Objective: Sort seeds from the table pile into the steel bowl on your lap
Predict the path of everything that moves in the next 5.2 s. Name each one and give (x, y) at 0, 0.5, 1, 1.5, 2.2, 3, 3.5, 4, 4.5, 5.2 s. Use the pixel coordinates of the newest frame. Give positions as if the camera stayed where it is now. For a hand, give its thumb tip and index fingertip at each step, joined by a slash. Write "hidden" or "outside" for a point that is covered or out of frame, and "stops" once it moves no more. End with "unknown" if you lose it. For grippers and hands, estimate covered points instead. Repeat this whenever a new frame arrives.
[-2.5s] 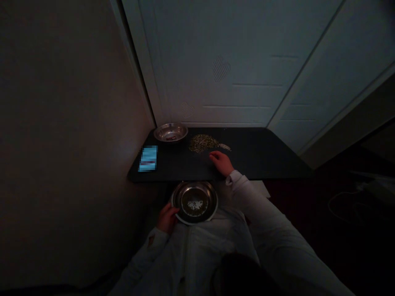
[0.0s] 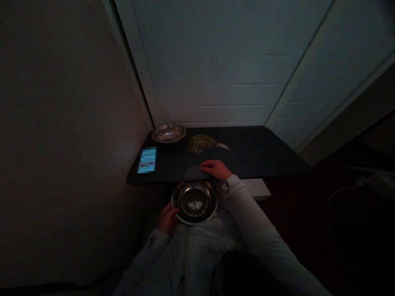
translucent plastic scraper: (194, 173) (195, 174) (198, 147) (193, 149) (193, 150) (187, 158) (185, 162) (178, 164) stops
right hand: (201, 169)/(200, 167) (201, 171)/(199, 169) (202, 145)/(202, 145) (198, 146)/(197, 146) (199, 147)/(197, 148) (193, 156)/(192, 155) (191, 159)/(190, 159) (183, 161)/(181, 159) (184, 161)/(180, 160) (181, 162)/(176, 161)

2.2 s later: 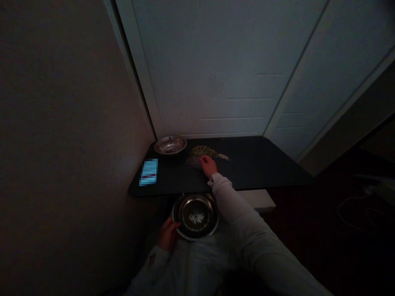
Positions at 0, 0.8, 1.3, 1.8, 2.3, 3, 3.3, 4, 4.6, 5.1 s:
translucent plastic scraper: (194, 162) (189, 170) (187, 174) (180, 176) (180, 177) (179, 179) (180, 180) (186, 181) (185, 184) (185, 185)
right hand: (200, 159)/(199, 160) (194, 167)/(193, 167) (192, 171)/(192, 170) (185, 173)/(183, 171) (186, 173)/(182, 172) (183, 174)/(178, 173) (184, 175)/(179, 174) (192, 175)/(187, 174) (192, 179)/(189, 178) (193, 182)/(191, 181)

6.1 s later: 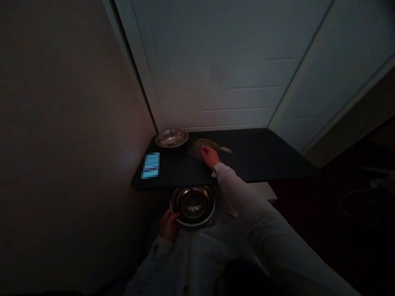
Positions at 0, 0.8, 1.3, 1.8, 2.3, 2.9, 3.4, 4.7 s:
translucent plastic scraper: (196, 152) (190, 161) (197, 158) (205, 163) (202, 168) (201, 176) (204, 167) (203, 165)
right hand: (202, 151)/(200, 151) (196, 157)/(193, 156) (204, 155)/(202, 155) (213, 162)/(211, 161) (210, 166)/(208, 165) (209, 173)/(205, 173) (212, 165)/(209, 165) (211, 162)/(209, 161)

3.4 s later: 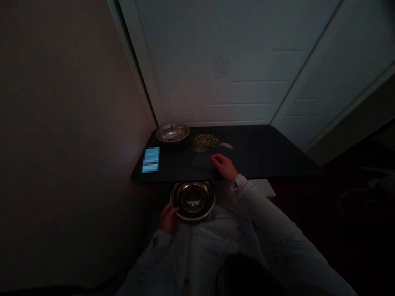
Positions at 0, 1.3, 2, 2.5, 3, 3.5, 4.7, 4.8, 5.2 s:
translucent plastic scraper: (205, 162) (204, 160) (205, 160) (204, 160) (203, 160) (200, 159) (229, 151) (231, 151) (208, 157)
right hand: (213, 160)/(210, 160) (212, 157)/(210, 156) (214, 158)/(211, 158) (213, 159)/(210, 159) (212, 160)/(209, 160) (209, 159)/(207, 160) (235, 151)/(235, 151) (237, 149)/(236, 149) (214, 157)/(212, 157)

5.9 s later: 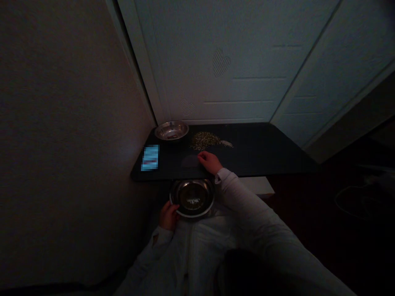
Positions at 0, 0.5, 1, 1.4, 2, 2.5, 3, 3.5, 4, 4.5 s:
translucent plastic scraper: (191, 161) (189, 165) (186, 166) (181, 166) (184, 167) (190, 167) (193, 167) (194, 168) stops
right hand: (198, 158)/(197, 158) (197, 162)/(195, 162) (194, 162)/(192, 162) (186, 160)/(183, 160) (188, 160)/(185, 161) (194, 160)/(190, 160) (197, 160)/(195, 161) (201, 165)/(198, 164) stops

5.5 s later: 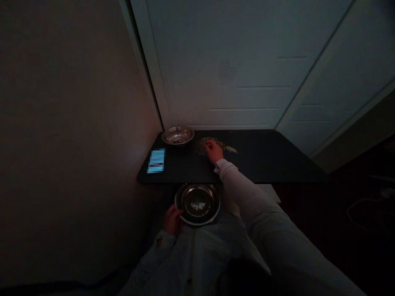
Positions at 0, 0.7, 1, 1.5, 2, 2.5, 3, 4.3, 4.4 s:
translucent plastic scraper: (201, 148) (200, 151) (202, 152) (205, 155) (206, 155) (211, 156) (209, 158) (206, 161) (206, 161)
right hand: (206, 146)/(205, 144) (206, 150)/(205, 149) (208, 151)/(206, 151) (212, 155)/(209, 153) (214, 155)/(212, 154) (219, 158)/(217, 156) (216, 158)/(215, 157) (215, 160)/(213, 158) (214, 162)/(212, 159)

